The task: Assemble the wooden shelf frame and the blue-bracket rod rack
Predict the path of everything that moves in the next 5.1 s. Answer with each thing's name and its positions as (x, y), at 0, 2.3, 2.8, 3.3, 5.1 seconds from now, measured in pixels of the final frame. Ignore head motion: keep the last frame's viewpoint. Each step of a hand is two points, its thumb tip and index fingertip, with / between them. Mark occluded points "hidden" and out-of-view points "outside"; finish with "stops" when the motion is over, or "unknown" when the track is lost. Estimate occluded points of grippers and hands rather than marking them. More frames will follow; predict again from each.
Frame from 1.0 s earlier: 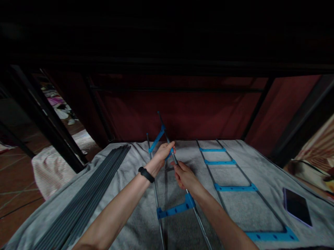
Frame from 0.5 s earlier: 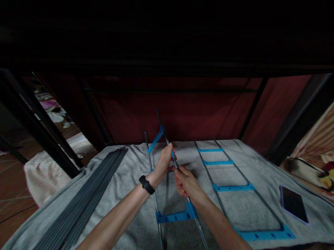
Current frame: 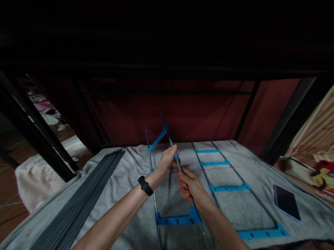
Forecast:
ladder-like rod frame with blue brackets: (170, 184) (185, 181) stops
right hand: (177, 171)/(174, 169) (200, 179)/(200, 173) (198, 179)/(195, 172) (211, 213)/(208, 200) (191, 221)/(192, 204)

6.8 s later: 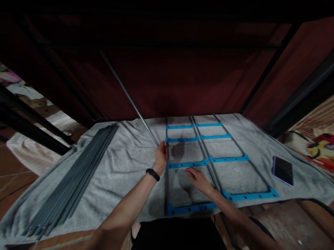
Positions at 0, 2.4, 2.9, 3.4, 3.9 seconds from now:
right hand: (190, 175)/(185, 173) (183, 174)/(181, 174) stops

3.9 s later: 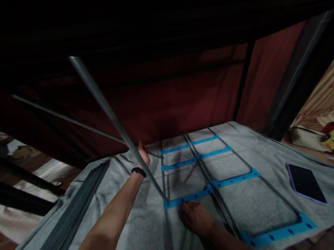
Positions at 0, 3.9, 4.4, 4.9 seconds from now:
ladder-like rod frame with blue brackets: (183, 179) (182, 177) (187, 169) (196, 163)
gray metal rod: (129, 143) (129, 143) outside outside
gray metal rod: (104, 134) (136, 127) (123, 148) (132, 165)
right hand: (188, 215)/(184, 213) (216, 202)/(217, 205) (216, 193)/(218, 188) unknown

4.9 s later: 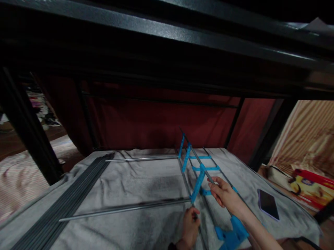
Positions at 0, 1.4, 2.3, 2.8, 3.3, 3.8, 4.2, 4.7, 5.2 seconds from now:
gray metal rod: (128, 208) (141, 204) stops
gray metal rod: (142, 159) (150, 162) stops
left hand: (198, 223)/(200, 216) (146, 212)/(148, 207) (137, 215)/(142, 209) (136, 216)/(142, 209) (132, 219)/(143, 210) (133, 219)/(143, 211) (134, 219)/(143, 211) stops

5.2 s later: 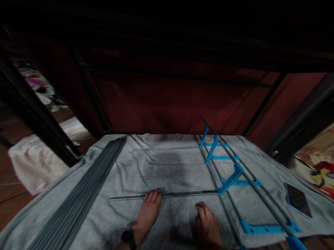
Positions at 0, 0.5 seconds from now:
left hand: (155, 201)/(162, 195) (132, 198)/(135, 190)

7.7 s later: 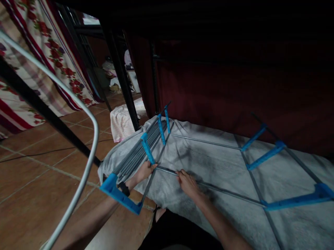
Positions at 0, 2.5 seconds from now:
gray metal rod: (206, 185) (213, 188)

